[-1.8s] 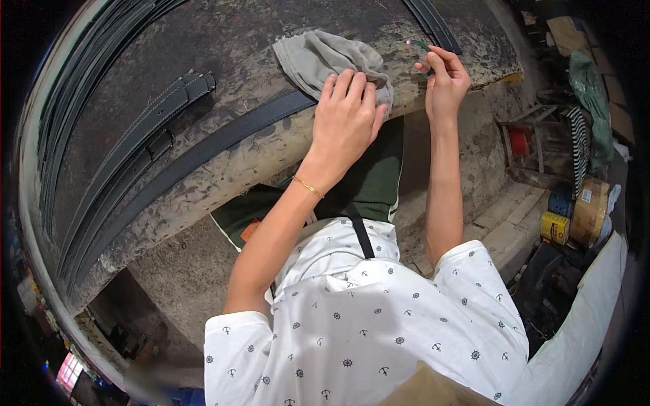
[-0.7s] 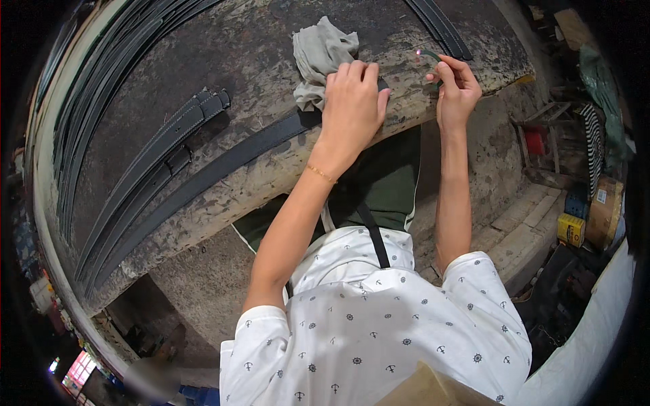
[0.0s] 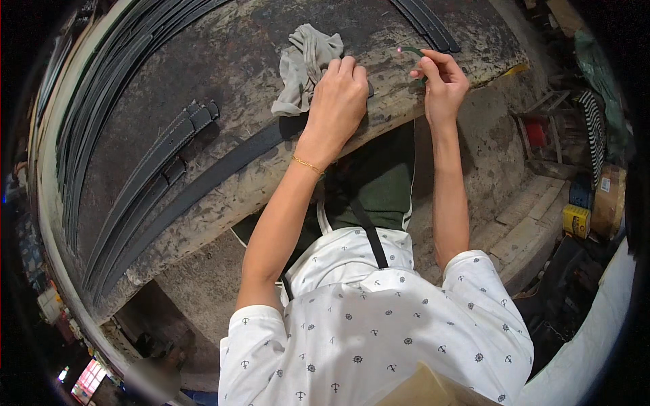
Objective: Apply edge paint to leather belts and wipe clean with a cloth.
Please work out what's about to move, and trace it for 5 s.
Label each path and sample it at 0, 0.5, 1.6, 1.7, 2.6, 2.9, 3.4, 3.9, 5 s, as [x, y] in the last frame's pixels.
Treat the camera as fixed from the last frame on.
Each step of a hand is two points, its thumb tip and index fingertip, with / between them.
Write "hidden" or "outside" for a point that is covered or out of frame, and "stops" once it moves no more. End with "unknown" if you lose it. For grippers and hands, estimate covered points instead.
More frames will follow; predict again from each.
grey cloth: [307, 63] [307, 63] [307, 63] [307, 63] [307, 63] [307, 63] [284, 96] [294, 98] [302, 101]
curved green strip with glowing tip: [417, 53] [418, 53] [403, 51] [404, 48] [387, 60] [374, 68] [381, 64] [413, 45] [379, 65]
left hand: [364, 81]/[360, 77] [355, 76]/[357, 67] [334, 103]/[328, 95] [342, 98]/[332, 93] [336, 106]/[334, 97] [340, 113]/[339, 100] [296, 125]/[290, 115] [301, 86]/[285, 78] [331, 116]/[315, 99]
right hand: [424, 57]/[421, 51] [425, 57]/[421, 49] [413, 59]/[412, 49] [414, 57]/[414, 49] [389, 63]/[390, 58] [383, 70]/[383, 66] [392, 69]/[390, 61] [417, 53]/[415, 44] [389, 70]/[387, 61]

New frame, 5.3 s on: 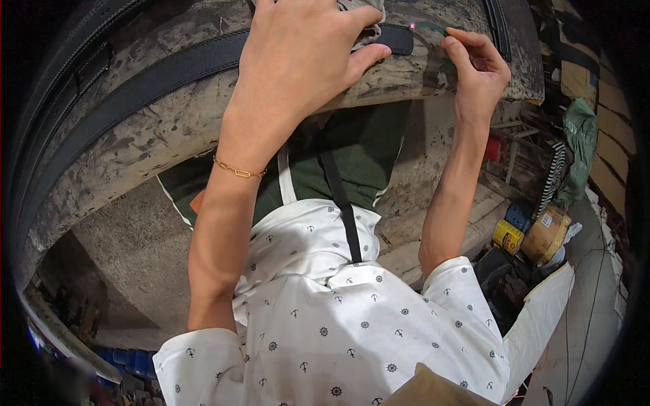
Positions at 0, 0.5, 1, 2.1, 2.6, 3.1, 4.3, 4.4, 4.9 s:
grey cloth: [364, 8] [365, 30] [362, 25] [363, 25] [361, 25] hidden outside outside outside
curved green strip with glowing tip: [439, 28] [436, 26] [428, 27] [431, 27] [427, 28] [429, 28] [478, 31] stops
right hand: [448, 38]/[449, 29] [448, 38]/[449, 29] [443, 38]/[443, 28] [443, 39]/[443, 28] [441, 39]/[442, 28] [440, 41]/[441, 29] [484, 43]/[486, 35] [481, 41]/[483, 33] [477, 41]/[479, 33]

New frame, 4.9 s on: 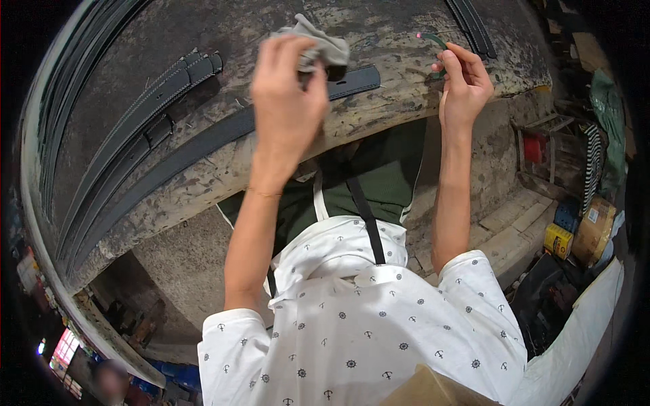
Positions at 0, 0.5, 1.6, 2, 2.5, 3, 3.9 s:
grey cloth: [317, 47] [314, 38] [291, 36] [257, 53] stops
black stitched leather belt: [203, 144] [203, 144] [203, 144] [203, 144] [191, 150] stops
left hand: [314, 61]/[308, 41] [344, 77]/[337, 48] [306, 62]/[284, 40] [363, 83]/[366, 57] [367, 86]/[367, 67] [355, 97]/[373, 81] [366, 70]/[358, 60]
right hand: [446, 51]/[447, 43] [443, 51]/[443, 43] [443, 47]/[443, 41] [436, 46]/[436, 37] stops

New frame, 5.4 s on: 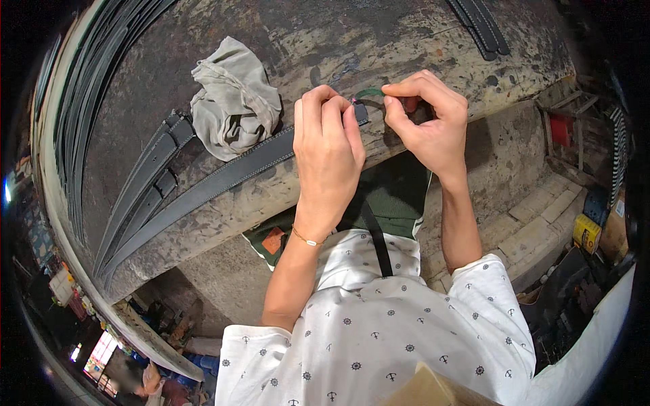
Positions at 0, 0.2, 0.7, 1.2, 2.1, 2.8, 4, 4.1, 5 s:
grey cloth: [235, 99] [235, 99] [235, 99] [235, 99] [228, 67] [268, 120] [494, 88] [524, 118] [272, 43]
black stitched leather belt: [221, 181] [222, 180] [222, 179] [223, 178] [202, 160] [202, 160] [202, 160] [202, 160] [214, 169]
curved green strip with glowing tip: [376, 91] [377, 92] [379, 88] [382, 87] [477, 86] [479, 114] hidden hidden [450, 83]
left hand: [349, 108]/[344, 105] [350, 108]/[344, 105] [348, 106]/[342, 103] [348, 107]/[342, 104] [279, 91]/[257, 66] [288, 137]/[275, 122] [475, 124]/[498, 103] [508, 138]/[533, 125] [356, 110]/[347, 92]
right hand: [390, 99]/[389, 89] [390, 99]/[389, 89] [392, 96]/[392, 87] [394, 95]/[392, 87] [480, 98]/[478, 86] [478, 121]/[493, 149] [528, 173]/[538, 169] [540, 187]/[550, 183] [454, 96]/[450, 75]

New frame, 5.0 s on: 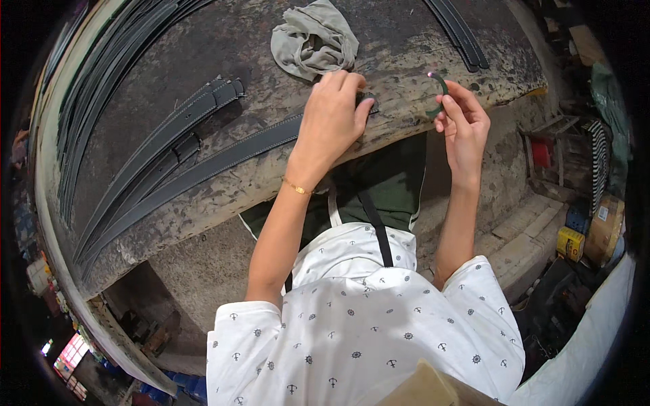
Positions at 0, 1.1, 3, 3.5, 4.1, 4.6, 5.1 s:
grey cloth: [314, 41] [314, 41] hidden hidden hidden hidden [337, 65]
black stitched leather belt: [218, 162] [225, 168] [227, 161] [229, 162] [230, 162] [229, 165] [235, 161]
curved green strip with glowing tip: [443, 85] [395, 95] [393, 87] [398, 84] [397, 85] [391, 89] [420, 71]
left hand: [371, 102]/[366, 87] [311, 132]/[300, 122] [310, 128]/[299, 120] [310, 129]/[299, 119] [308, 130]/[298, 119] [310, 128]/[301, 119] [321, 69]/[319, 53]
right hand: [446, 95]/[444, 80] [402, 98]/[399, 91] [406, 87]/[401, 83] [411, 85]/[407, 83] [410, 86]/[405, 81] [401, 89]/[396, 86] [431, 73]/[425, 67]

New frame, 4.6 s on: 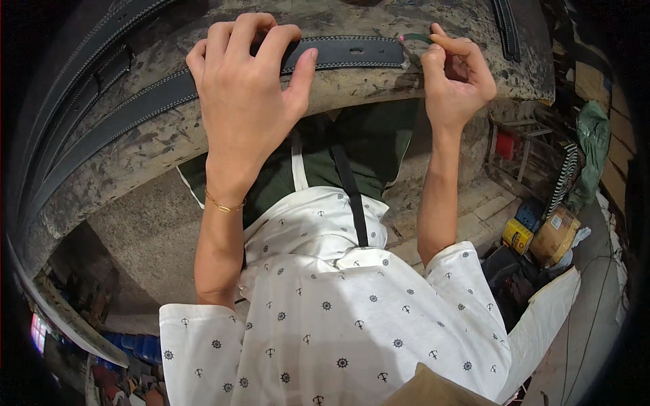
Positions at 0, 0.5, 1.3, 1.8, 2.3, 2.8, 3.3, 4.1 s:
grey cloth: hidden outside outside [368, 14] [320, 19] [325, 23] [324, 24] [386, 18]
black stitched leather belt: [169, 93] [178, 84] stops
curved green strip with glowing tip: [422, 39] [466, 34] [489, 45] [494, 49] [419, 37] [419, 37] [416, 39] [471, 39]
left hand: [304, 53]/[295, 36] outside outside [346, 75]/[395, 45] [300, 46]/[311, 10] [308, 38]/[322, 4] [309, 37]/[321, 4] [368, 76]/[399, 47]
right hand: [434, 42]/[432, 38] [479, 42]/[474, 33] [497, 54]/[493, 40] [499, 58]/[496, 44] [426, 42]/[426, 34] [425, 43]/[426, 35] [425, 43]/[425, 36] [481, 49]/[481, 41]

